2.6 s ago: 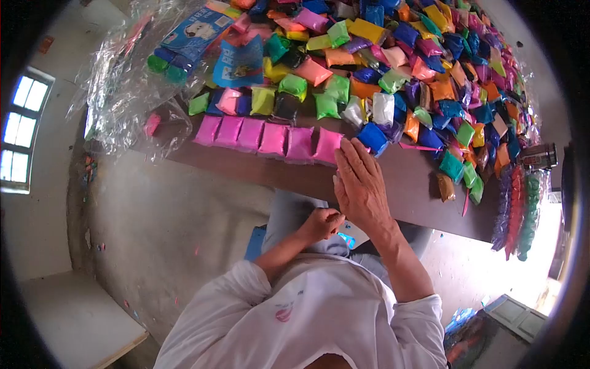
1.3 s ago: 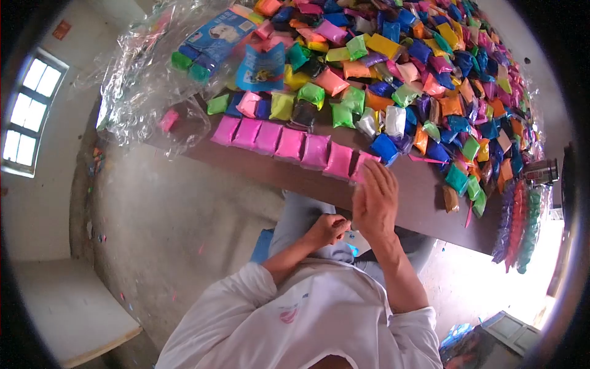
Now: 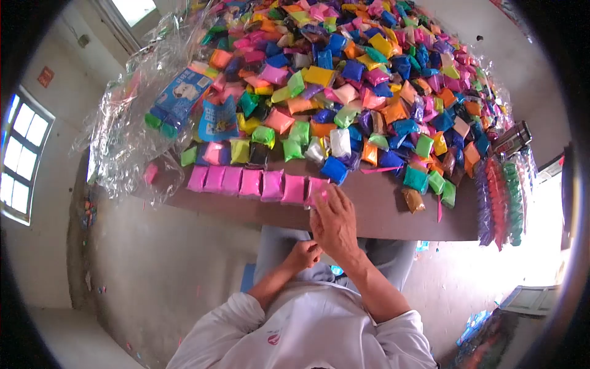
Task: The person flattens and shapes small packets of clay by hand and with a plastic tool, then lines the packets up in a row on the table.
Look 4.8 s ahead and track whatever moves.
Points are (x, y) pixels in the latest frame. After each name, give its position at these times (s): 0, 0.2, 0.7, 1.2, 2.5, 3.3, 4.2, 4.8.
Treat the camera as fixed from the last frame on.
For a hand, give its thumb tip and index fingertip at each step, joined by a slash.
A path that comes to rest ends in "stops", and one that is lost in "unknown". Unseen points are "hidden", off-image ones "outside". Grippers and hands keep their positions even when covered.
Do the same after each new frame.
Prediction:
magenta clay packet: (274, 75) (274, 75) (274, 75) (274, 75) (336, 191) (342, 199) (342, 199) (390, 217)
left hand: (322, 246)/(318, 257) (321, 247)/(316, 258) (320, 249)/(318, 254) (320, 243)/(321, 253) (314, 237)/(316, 248) (323, 240)/(323, 249) stops
right hand: (318, 212)/(318, 192) (295, 217)/(302, 187) (299, 205)/(304, 181) (343, 206)/(343, 196) (338, 190)/(341, 180) (358, 223)/(359, 219) (338, 216)/(348, 203) (370, 224)/(390, 219)

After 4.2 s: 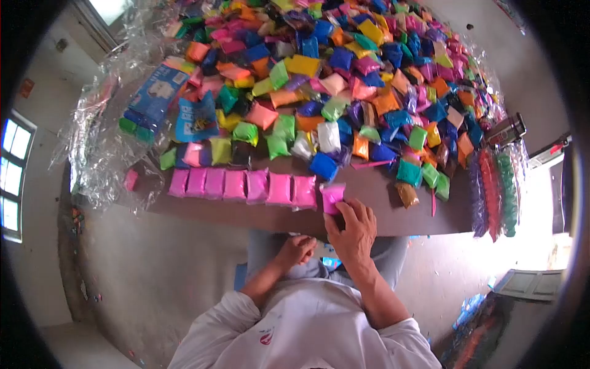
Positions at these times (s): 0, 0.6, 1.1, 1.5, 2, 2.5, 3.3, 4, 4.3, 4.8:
magenta clay packet: (333, 198) (388, 221) (281, 111) stops
bright pink clay packet: (316, 86) (316, 86) (316, 86) (315, 79) (313, 75) (341, 172) (335, 205) (333, 204) (330, 242) (329, 247)
left hand: (314, 239)/(313, 247) (311, 239)/(313, 248) (311, 239)/(313, 248) (305, 238)/(308, 246) (310, 238)/(311, 246) (314, 238)/(314, 247) (315, 238)/(316, 247) (314, 238)/(314, 246) (317, 249)/(314, 260) (332, 248)/(329, 261)
right hand: (330, 217)/(341, 204) (367, 231)/(389, 227) (331, 107)/(336, 91) (321, 85)/(321, 74) (320, 78)/(323, 73) (356, 169)/(351, 169) (341, 222)/(346, 208) (335, 220)/(340, 202) (346, 237)/(342, 242) (350, 249)/(344, 241)

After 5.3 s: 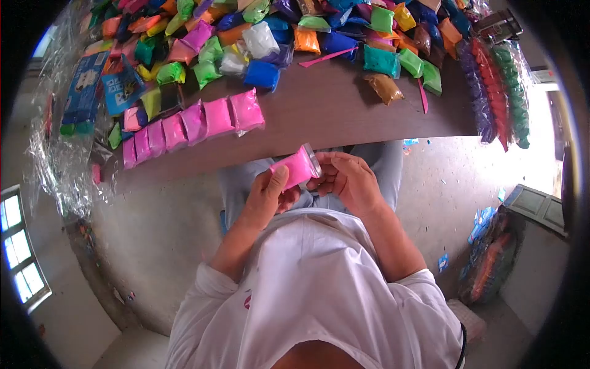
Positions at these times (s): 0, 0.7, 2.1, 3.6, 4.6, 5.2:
bright pink clay packet: (295, 169) (300, 110) (276, 106) stops
pink clay packet: hidden hidden hidden outside (314, 142) (321, 140)
left hand: (281, 163)/(298, 186) (272, 163)/(280, 185) (254, 139)/(252, 144) (258, 136)/(254, 144) (311, 160)/(316, 159) (320, 154)/(321, 161)
right hand: (337, 154)/(316, 157) (305, 114)/(316, 115) (278, 125)/(274, 107) outside (332, 157)/(326, 143) (335, 158)/(333, 140)

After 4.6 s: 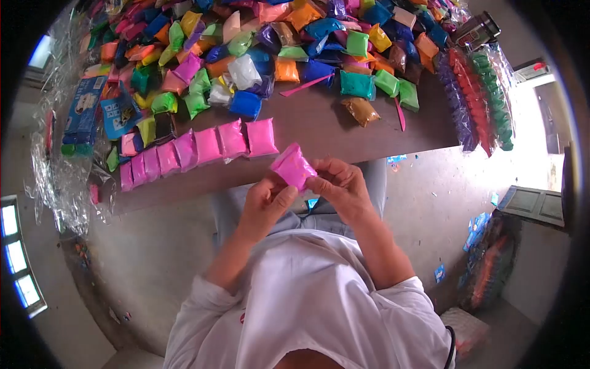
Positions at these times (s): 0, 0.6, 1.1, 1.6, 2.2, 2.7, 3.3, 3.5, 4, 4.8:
deep pink clay packet: hidden hidden hidden hidden hidden outside (347, 81) (326, 121) (309, 136) (396, 35)
left hand: (290, 184)/(296, 183) (300, 178)/(302, 184) (293, 189)/(296, 201) (294, 199)/(296, 209) (289, 199)/(292, 209) (279, 192)/(285, 202) (292, 196)/(293, 209) (292, 196)/(294, 207) (287, 194)/(290, 203) (286, 193)/(287, 201)

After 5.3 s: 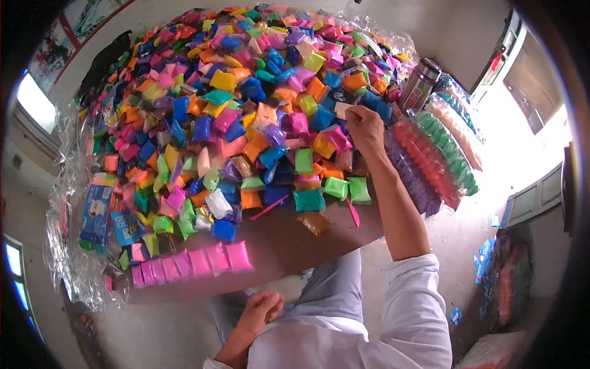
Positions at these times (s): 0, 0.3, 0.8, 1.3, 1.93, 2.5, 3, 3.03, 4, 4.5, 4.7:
light pink clay packet: (301, 78) (301, 78) (301, 78) (301, 78) (304, 73) (310, 66) (288, 262) (288, 263) (268, 278) (266, 286) (263, 289)
left hand: (275, 294)/(280, 304) (280, 280)/(283, 288) (289, 264)/(286, 262) (291, 259)/(287, 261) (290, 255)/(285, 261) (288, 255)/(282, 262) (265, 263)/(276, 269) (266, 265)/(277, 270) (257, 281)/(269, 285) (257, 290)/(268, 291) (255, 292)/(267, 294)
right hand: (349, 114)/(349, 112) (351, 127)/(349, 127) (327, 160)/(327, 156) (318, 83)/(318, 80) (305, 76)/(305, 71) (317, 79)/(317, 78) (301, 269)/(300, 264) (301, 271)/(300, 267) (274, 278)/(275, 271) (268, 288)/(265, 283) (269, 290)/(265, 289)

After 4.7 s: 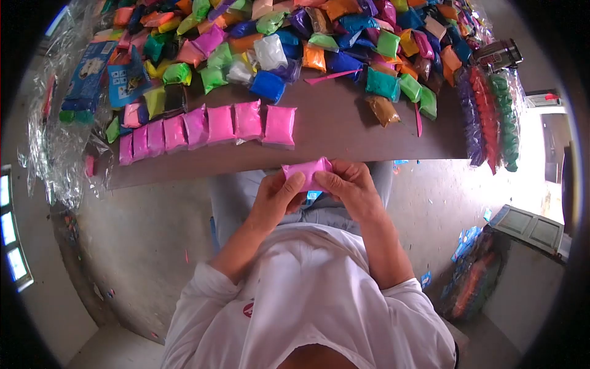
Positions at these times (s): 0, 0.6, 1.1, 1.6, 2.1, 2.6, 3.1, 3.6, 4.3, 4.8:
light pink clay packet: (307, 174) (309, 170) (309, 170) (311, 173) (302, 178) (296, 178) (305, 182) (550, 245) hidden hidden
left hand: (300, 175)/(309, 182) (301, 172)/(308, 184) (300, 170)/(308, 186) (308, 181)/(314, 186) (303, 183)/(308, 193) (298, 180)/(303, 187) (310, 189)/(311, 197) (295, 172)/(298, 183) (285, 194)/(290, 202) (292, 177)/(296, 185)
right hand: (324, 175)/(314, 173) (324, 172)/(316, 174) (332, 167)/(321, 169) (327, 176)/(320, 174) (321, 166)/(312, 173) (315, 170)/(309, 165) (315, 174)/(311, 174) (542, 241)/(542, 247) outside outside

